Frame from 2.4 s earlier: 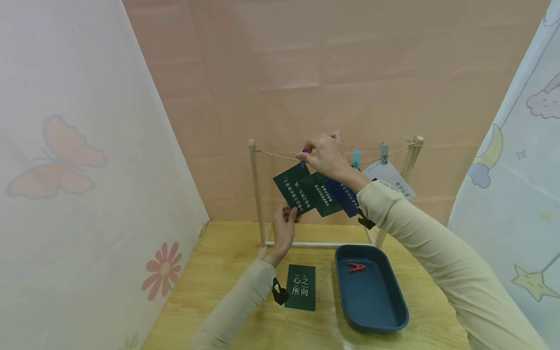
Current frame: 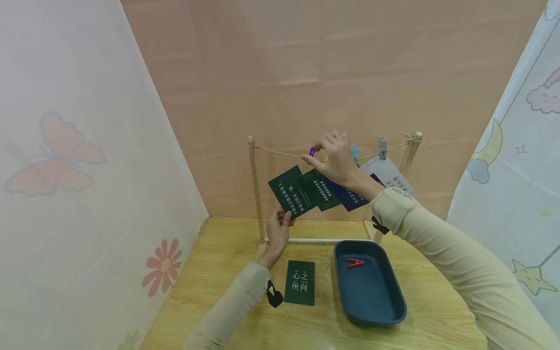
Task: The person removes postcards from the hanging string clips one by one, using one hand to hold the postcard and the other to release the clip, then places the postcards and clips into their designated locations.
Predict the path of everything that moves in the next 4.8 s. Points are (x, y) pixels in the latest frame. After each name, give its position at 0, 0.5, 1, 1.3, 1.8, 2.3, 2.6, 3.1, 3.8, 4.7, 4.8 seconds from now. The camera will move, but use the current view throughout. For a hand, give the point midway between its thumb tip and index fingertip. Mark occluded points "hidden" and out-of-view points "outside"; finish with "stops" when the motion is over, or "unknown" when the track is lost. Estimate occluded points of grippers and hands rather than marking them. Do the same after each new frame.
dark green postcard with long white text lines: (292, 193) (293, 195) (294, 197) (293, 202) (292, 206) (294, 211) (296, 215) (294, 219) (295, 227) (296, 242) (297, 244)
purple clothespin: (312, 152) (314, 167) (316, 181) (318, 188) (319, 195) (323, 201) (325, 206) (326, 214) (335, 229) (347, 246) (347, 247)
left hand: (294, 213) (294, 215) (295, 219) (293, 223) (291, 226) (293, 231) (294, 235) (292, 239) (291, 247) (291, 259) (291, 262)
right hand: (312, 154) (315, 170) (317, 185) (318, 192) (320, 201) (323, 206) (324, 212) (325, 224) (336, 239) (352, 250) (352, 253)

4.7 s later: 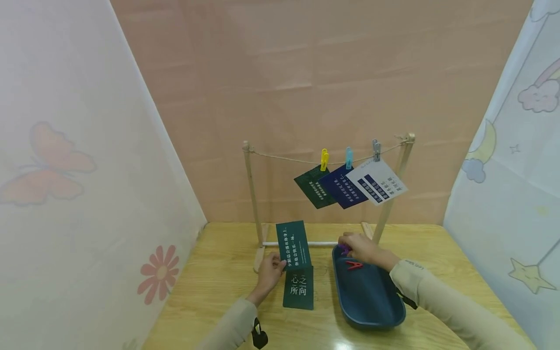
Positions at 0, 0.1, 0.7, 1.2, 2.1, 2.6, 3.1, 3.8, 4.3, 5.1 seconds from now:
dark green postcard with long white text lines: (293, 246) (294, 248) (295, 254) (294, 263) (296, 280) (298, 282) stops
purple clothespin: (345, 249) (345, 250) (347, 258) (350, 264) (354, 272) stops
left hand: (288, 263) (288, 267) (288, 272) (286, 280) (288, 295) (288, 297) (289, 298) (288, 296) (287, 296) (290, 284)
right hand: (350, 253) (350, 256) (350, 264) (356, 270) (366, 280) (364, 276) (364, 278) (364, 278) (366, 273) (363, 266)

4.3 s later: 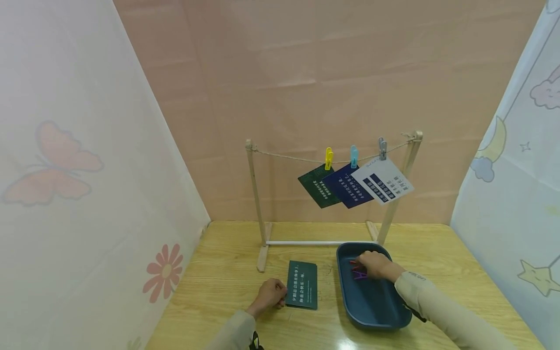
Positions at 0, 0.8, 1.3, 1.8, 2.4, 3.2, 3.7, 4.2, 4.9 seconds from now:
left hand: (291, 296) (293, 285) (298, 268) (305, 258) (314, 249) (319, 241) (319, 241) (319, 236) (321, 224)
right hand: (371, 274) (368, 266) (363, 253) (355, 239) (352, 223) (351, 202) (352, 185) (348, 163) (332, 148)

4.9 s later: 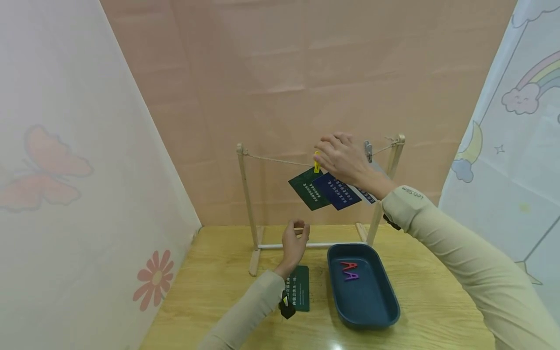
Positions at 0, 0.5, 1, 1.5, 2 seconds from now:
left hand: (311, 225) (313, 222) (312, 209) stops

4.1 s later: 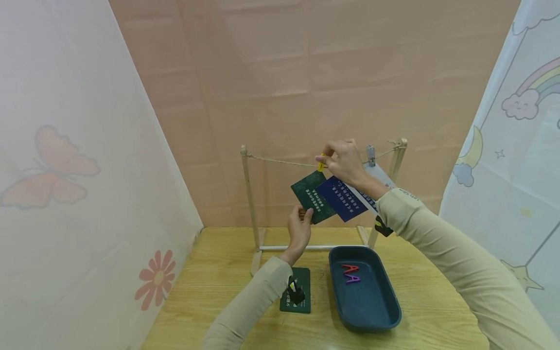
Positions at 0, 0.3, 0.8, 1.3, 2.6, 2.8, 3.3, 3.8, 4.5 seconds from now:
dark green postcard with short white text lines: (313, 197) (312, 197) (311, 198) (310, 199) (313, 204) (314, 206) (311, 211) (307, 218) (305, 228)
yellow clothespin: (322, 162) (323, 160) (321, 160) (323, 161) (323, 177) (322, 178) (323, 186) (322, 197) (329, 209)
left hand: (317, 211) (315, 211) (313, 212) (313, 213) (313, 217) (314, 219) (310, 225) (306, 231) (301, 240)
right hand: (325, 159) (325, 158) (328, 156) (328, 162) (326, 179) (326, 181) (326, 190) (325, 202) (327, 214)

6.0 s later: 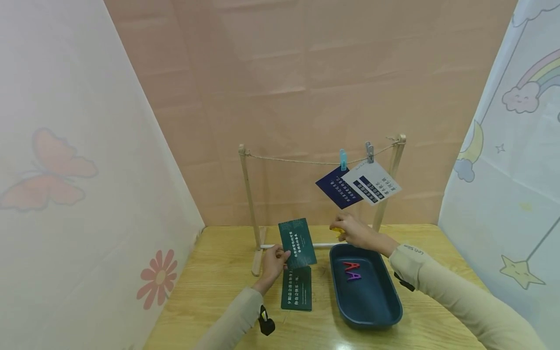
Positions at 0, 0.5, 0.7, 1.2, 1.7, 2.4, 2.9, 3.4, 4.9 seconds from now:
dark green postcard with short white text lines: (297, 244) (297, 250) (295, 255) (295, 264) (296, 276) (296, 282) (297, 285) stops
yellow clothespin: (338, 229) (343, 240) (346, 246) (348, 259) (353, 272) (355, 281) (356, 285) stops
left hand: (293, 254) (291, 259) (290, 264) (289, 275) (288, 287) (290, 291) (289, 290) (289, 292) (293, 280)
right hand: (339, 237) (344, 245) (348, 249) (352, 261) (355, 276) (360, 282) (362, 284) (361, 285) (353, 274)

